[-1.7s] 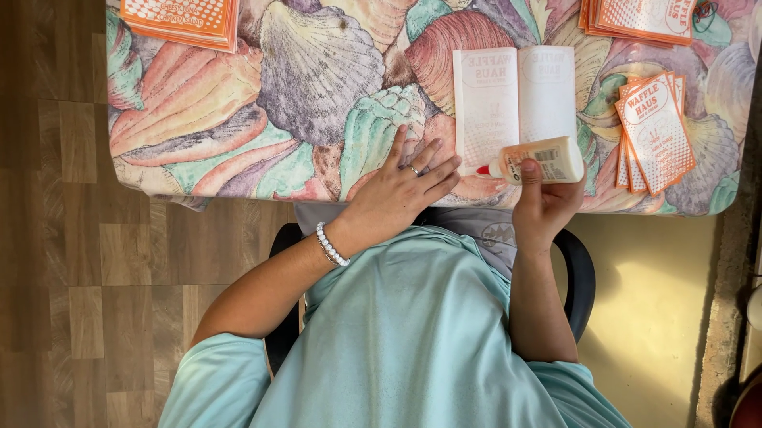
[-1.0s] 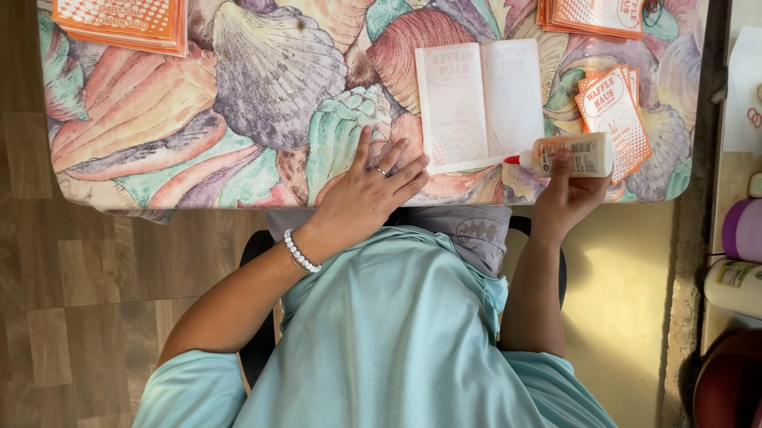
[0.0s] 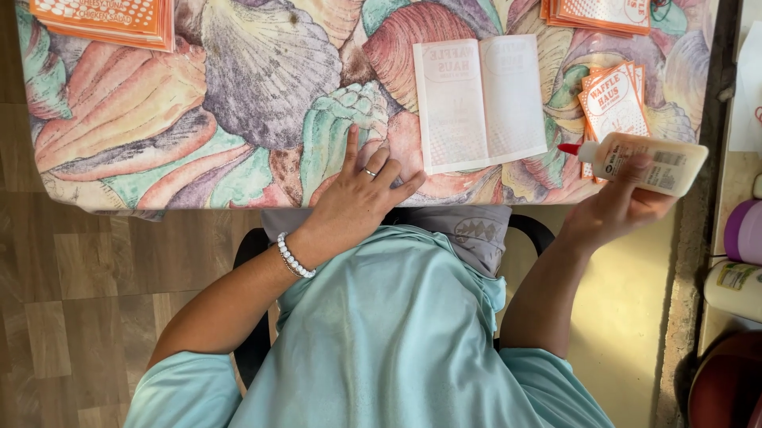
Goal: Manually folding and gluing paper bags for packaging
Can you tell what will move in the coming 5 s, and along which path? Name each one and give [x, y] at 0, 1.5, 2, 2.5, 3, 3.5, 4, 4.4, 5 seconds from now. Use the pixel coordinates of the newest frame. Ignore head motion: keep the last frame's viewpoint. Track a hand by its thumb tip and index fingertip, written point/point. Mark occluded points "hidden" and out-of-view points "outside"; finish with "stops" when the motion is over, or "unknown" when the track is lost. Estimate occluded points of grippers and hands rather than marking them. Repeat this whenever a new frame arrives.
white glue bottle with red tip: [643, 163] [485, 43] outside [689, 144] [673, 161] [699, 176] stops
single orange and white paper bag: [481, 103] [481, 103] [481, 103] [480, 103] [482, 111] [478, 167] [436, 176] [501, 166] [518, 158]
left hand: [386, 187]/[425, 173] [395, 182]/[419, 166] [402, 193]/[409, 171] [467, 55]/outside [477, 61]/[536, 4] [456, 142]/[490, 123] [383, 191]/[417, 129] [504, 167]/[501, 157] [525, 168]/[528, 151]
right hand: [632, 155]/[670, 156] [482, 43]/[504, 17] outside [690, 143]/[715, 151] [681, 160]/[689, 177] [574, 170]/[573, 106] [512, 181]/[580, 94] [550, 199]/[694, 107] [561, 176]/[702, 118]

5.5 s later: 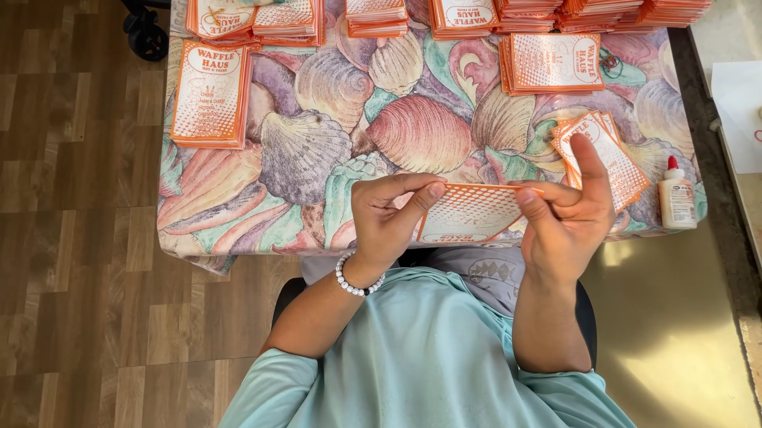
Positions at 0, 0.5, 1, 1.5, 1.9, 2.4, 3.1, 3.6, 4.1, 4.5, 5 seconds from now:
single orange and white paper bag: [472, 209] [450, 182] [443, 194] [454, 179] [451, 190] [468, 189] [461, 202] [443, 194] [440, 213] [445, 197] [435, 204]
left hand: [440, 184]/[443, 183] [445, 186]/[447, 186] [409, 179]/[410, 180] [358, 160]/[375, 173] [450, 186]/[452, 147] [451, 187]/[446, 160] [419, 171]/[418, 171] [381, 171]/[376, 172] [370, 195]/[365, 194] [405, 183]/[404, 184] [386, 175]/[384, 177]
right hand: [521, 189]/[587, 142] [443, 186]/[449, 179] [605, 150]/[585, 183] [494, 164]/[498, 166] [470, 176]/[475, 176] [505, 181]/[505, 185] [525, 179]/[522, 181] [520, 201]/[529, 131] [507, 185]/[540, 157] [480, 192]/[496, 147] [594, 189]/[581, 185]

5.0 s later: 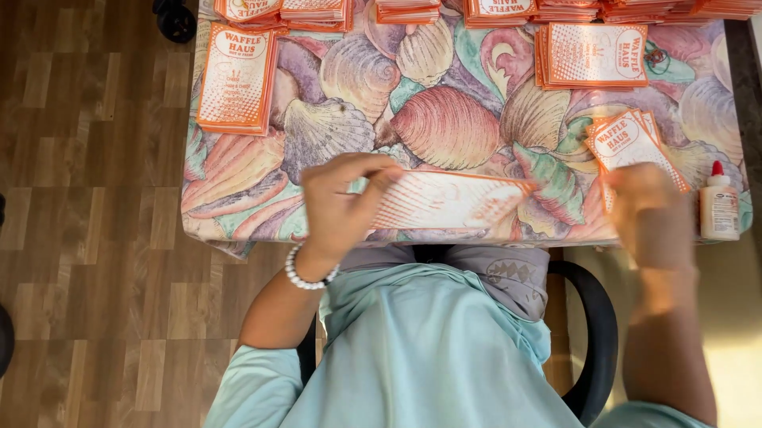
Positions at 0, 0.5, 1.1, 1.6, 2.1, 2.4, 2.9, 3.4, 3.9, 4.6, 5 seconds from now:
single orange and white paper bag: [450, 200] [518, 178] [629, 157] [629, 157] [648, 159] [653, 161] [601, 105] [556, 119] [614, 94] [600, 81] hidden
small fanned pile of orange and white paper bags: [631, 145] [631, 145] [631, 145] [646, 152] [656, 162] [657, 162] [607, 99] [562, 113] [615, 93] [602, 81] hidden
thick stack of orange and white paper bags: [592, 56] [592, 56] [592, 56] [592, 56] [592, 56] [592, 56] [592, 56] [592, 56] [592, 56] [609, 40] [596, 78]
left hand: [400, 169]/[398, 171] [523, 233]/[533, 226] [532, 176]/[547, 189] [617, 159]/[587, 151] [628, 170]/[592, 138] [632, 162]/[629, 148] [564, 101]/[567, 64] [525, 121]/[534, 95] [525, 108]/[525, 88] [592, 26]/[575, 27] [581, 72]/[561, 53]
right hand: [620, 189]/[605, 185] [562, 216]/[554, 197] [693, 158]/[702, 133] outside outside [683, 145]/[718, 132] [606, 115]/[630, 112] [549, 147]/[571, 112] [616, 113]/[627, 85] [577, 100]/[594, 96] [601, 77]/[598, 89]

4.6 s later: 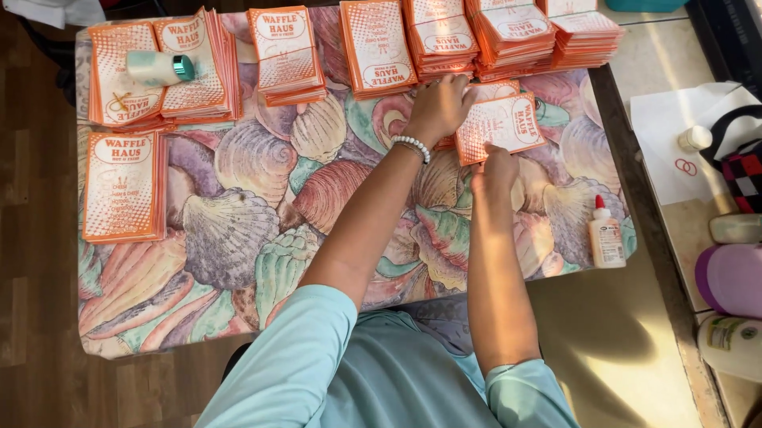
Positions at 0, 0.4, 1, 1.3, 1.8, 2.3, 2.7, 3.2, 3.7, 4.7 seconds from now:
thick stack of orange and white paper bags: [492, 101] [491, 132] [488, 131] [486, 129] [404, 175] [405, 164] [400, 164] [375, 185] [385, 192] [395, 191]
left hand: [475, 90]/[463, 88] [479, 124]/[460, 106] [476, 140]/[461, 119] [457, 146]/[446, 125] [381, 201]/[366, 153] [384, 194]/[377, 167] [377, 188]/[367, 173] [350, 186]/[345, 182] [345, 196]/[338, 192] [373, 193]/[375, 175]
right hand: [482, 148]/[497, 140] [490, 135]/[494, 140] [486, 145]/[501, 142] [465, 155]/[483, 129] [407, 191]/[408, 168] [406, 191]/[412, 156] [417, 181]/[412, 156] [414, 187]/[404, 171] [420, 197]/[419, 187] [409, 195]/[416, 191]

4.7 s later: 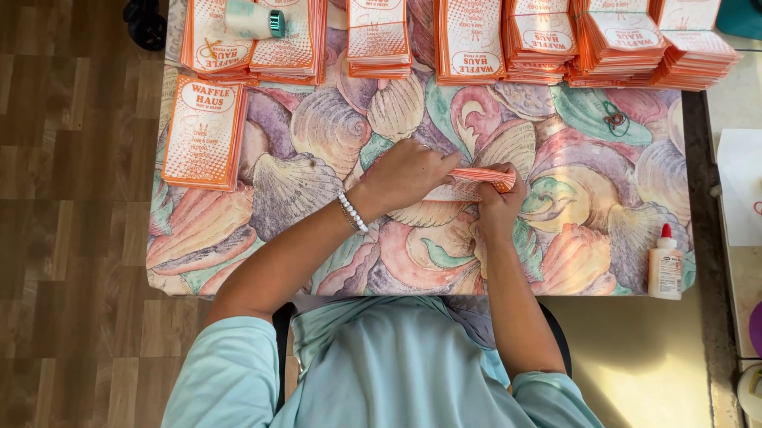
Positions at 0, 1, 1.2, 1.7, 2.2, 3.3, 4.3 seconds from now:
thick stack of orange and white paper bags: [467, 182] [317, 126] [309, 126] [302, 129] [294, 124] [282, 123] [280, 133]
left hand: [449, 181]/[455, 163] [169, 124]/[136, 118] [187, 136]/[152, 125] [193, 138]/[149, 118] [276, 169]/[282, 137] [276, 164]/[288, 150] [217, 197]/[146, 119]
right hand: [480, 189]/[489, 186] [333, 139]/[334, 136] [324, 141]/[331, 131] [315, 147]/[328, 129] [307, 142]/[323, 121] [295, 188]/[302, 155] [304, 192]/[316, 111]

